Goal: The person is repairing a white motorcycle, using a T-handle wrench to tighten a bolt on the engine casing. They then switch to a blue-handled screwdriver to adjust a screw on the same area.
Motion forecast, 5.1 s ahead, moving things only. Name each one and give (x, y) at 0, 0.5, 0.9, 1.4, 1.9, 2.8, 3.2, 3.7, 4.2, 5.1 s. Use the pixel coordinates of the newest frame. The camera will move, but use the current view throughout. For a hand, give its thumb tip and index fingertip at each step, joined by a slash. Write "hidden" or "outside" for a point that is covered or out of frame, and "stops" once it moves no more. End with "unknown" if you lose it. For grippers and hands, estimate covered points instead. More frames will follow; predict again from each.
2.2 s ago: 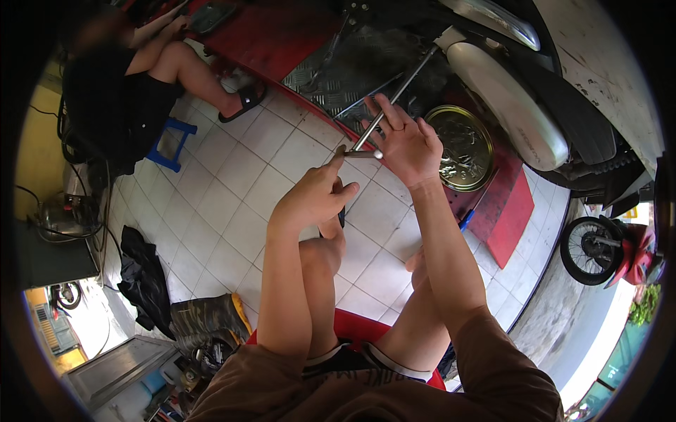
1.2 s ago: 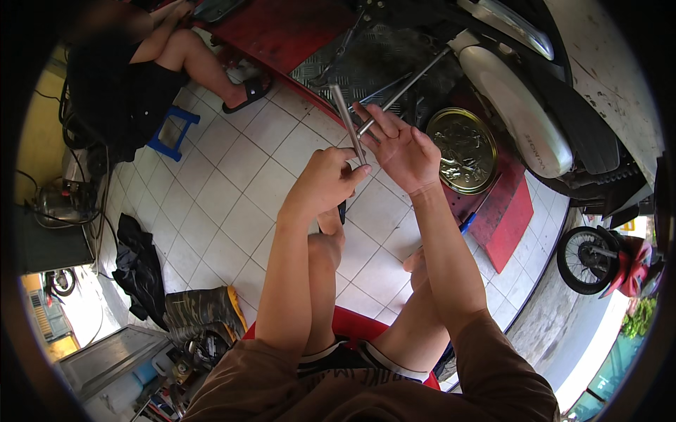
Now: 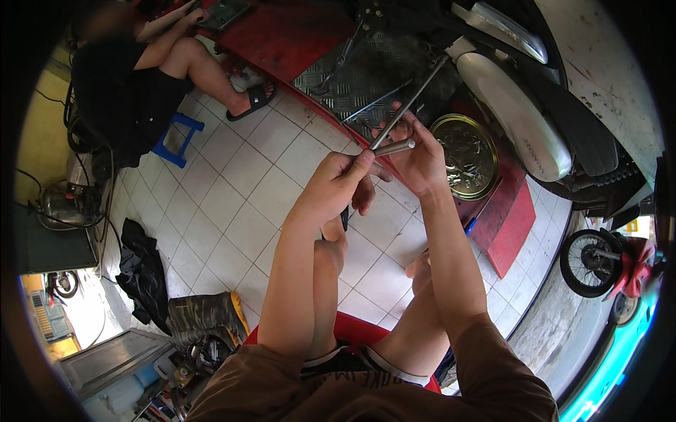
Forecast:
steel T-handle wrench: (399, 115) (409, 122) (398, 126) (407, 148) (410, 136) (419, 132) (425, 137) (419, 137) (419, 136) (391, 120)
left hand: (371, 149)/(384, 182) (400, 192)/(405, 164) (361, 175)/(346, 141) (379, 185)/(371, 187) (380, 182)/(372, 180) (384, 162)/(372, 145) (389, 176)/(377, 157) (385, 176)/(374, 158) (385, 174)/(372, 157) (365, 151)/(398, 174)
right hand: (421, 119)/(394, 105) (419, 118)/(392, 124) (401, 124)/(377, 134) (413, 132)/(403, 143) (413, 125)/(401, 141) (430, 117)/(415, 132) (432, 123)/(419, 140) (428, 121)/(415, 138) (427, 118)/(413, 136) (401, 111)/(387, 119)

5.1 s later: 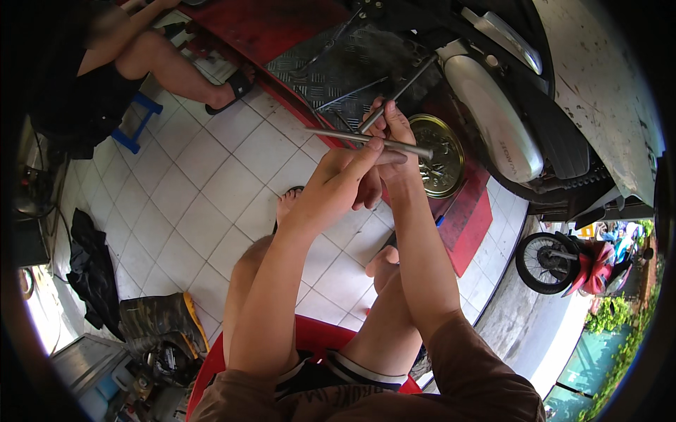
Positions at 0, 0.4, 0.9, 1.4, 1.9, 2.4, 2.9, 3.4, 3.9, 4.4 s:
steel T-handle wrench: (387, 105) (404, 156) (444, 196) (457, 207) (461, 187) (479, 203) (495, 201) (495, 194) (500, 185) (490, 190)
left hand: (366, 131)/(388, 162) (345, 100)/(361, 108) (420, 52)/(425, 52) (412, 103)/(413, 104) (431, 247)/(438, 229) (463, 265)/(446, 250) (468, 262)/(460, 242) (483, 247)/(462, 235) (489, 236)/(467, 240) (465, 215)/(480, 240)
right hand: (393, 100)/(377, 106) (391, 166)/(387, 178) (441, 202)/(434, 214) (456, 215)/(449, 225) (468, 211)/(457, 215) (488, 210)/(470, 212) (502, 214)/(485, 216) (502, 206)/(483, 204) (493, 203)/(477, 199) (475, 200)/(459, 197)

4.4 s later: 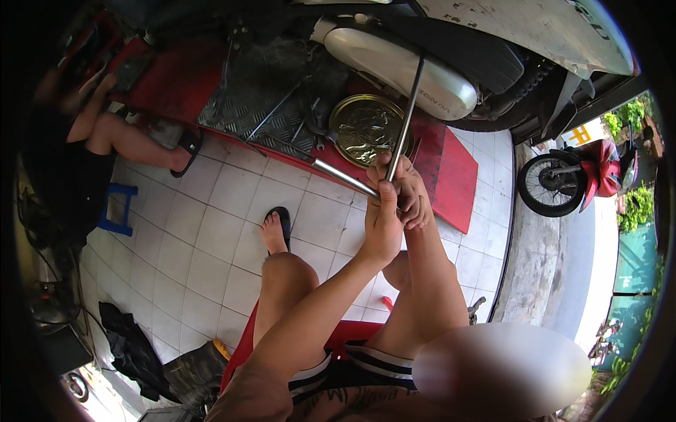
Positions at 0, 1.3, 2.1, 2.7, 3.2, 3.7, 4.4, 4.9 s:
steel T-handle wrench: (400, 142) (405, 137) (398, 138) (400, 142) (416, 138) (389, 134) (400, 134) (401, 131)
left hand: (370, 181)/(413, 197) (333, 179)/(340, 183) (324, 165)/(331, 167) (327, 166)/(339, 163) (361, 201)/(357, 200) (398, 221)/(393, 218) (324, 159)/(325, 131) (331, 187)/(317, 170)
right hand: (396, 159)/(378, 163) (417, 151)/(392, 149) (403, 137)/(377, 153) (406, 157)/(383, 158) (429, 141)/(401, 141) (401, 136)/(368, 142) (410, 138)/(377, 143) (413, 133)/(375, 128)

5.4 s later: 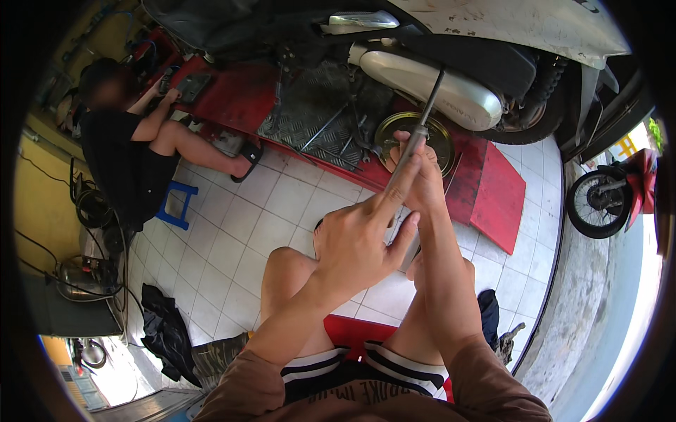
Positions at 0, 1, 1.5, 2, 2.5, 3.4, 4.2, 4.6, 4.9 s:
steel T-handle wrench: (420, 124) (426, 139) (443, 136) (428, 133) (433, 131) (437, 137) (430, 141) stops
left hand: (411, 216)/(404, 162) (439, 255)/(418, 190) (434, 234)/(424, 192) (424, 216)/(392, 172) (449, 240)/(421, 177) (428, 222)/(396, 173) (437, 240)/(402, 183) (447, 252)/(418, 192) (450, 256)/(418, 197)
right hand: (422, 135)/(392, 134) (445, 129)/(415, 125) (458, 130)/(431, 123) (447, 124)/(420, 118) (450, 119)/(421, 113) (453, 124)/(424, 115) (450, 120)/(418, 113) stops

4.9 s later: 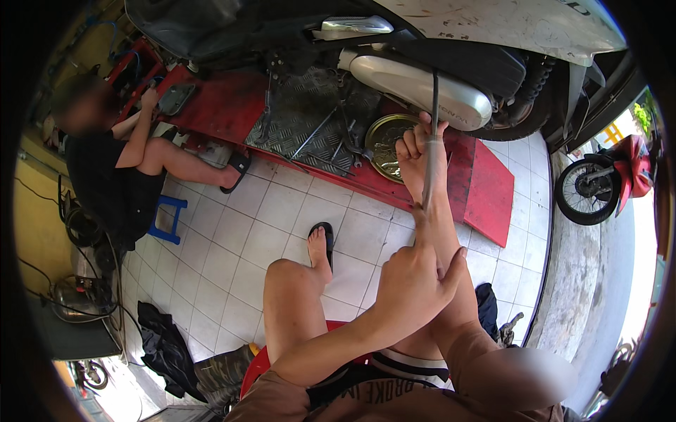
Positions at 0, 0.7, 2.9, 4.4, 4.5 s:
steel T-handle wrench: (433, 142) (433, 145) (485, 182) (390, 140) (390, 139)
left hand: (457, 256)/(424, 201) (468, 258)/(433, 195) (402, 146)/(395, 142) (397, 209)/(370, 199) (397, 209)/(370, 198)
right hand: (449, 122)/(420, 115) (448, 120)/(419, 112) (491, 165)/(483, 185) (396, 109)/(388, 134) (396, 109)/(388, 133)

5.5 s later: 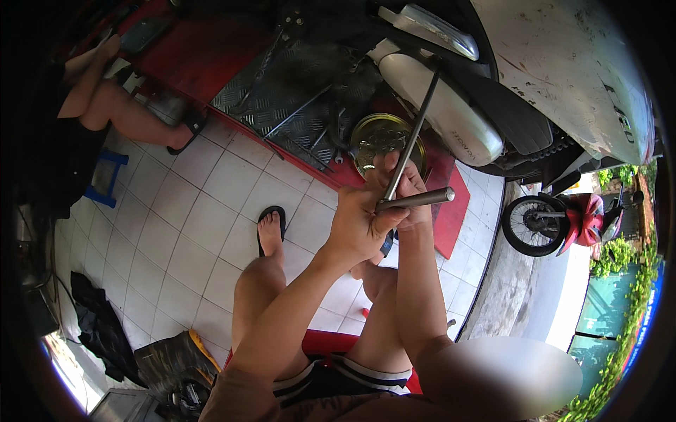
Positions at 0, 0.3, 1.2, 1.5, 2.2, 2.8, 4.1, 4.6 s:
steel T-handle wrench: (407, 153) (384, 147) (402, 147) (398, 148) (407, 158) (405, 159) (403, 153) (416, 161)
left hand: (386, 203)/(387, 212) (316, 177)/(378, 208) (396, 240)/(378, 187) (407, 255)/(388, 206) (419, 273)/(404, 218) (408, 264)/(402, 220) (404, 249)/(381, 195) (413, 270)/(389, 218)
right hand: (411, 176)/(378, 163) (378, 164)/(355, 167) (401, 161)/(376, 158) (404, 154)/(381, 150) (418, 147)/(395, 149) (420, 142)/(398, 141) (412, 162)/(388, 161) (433, 155)/(412, 155)

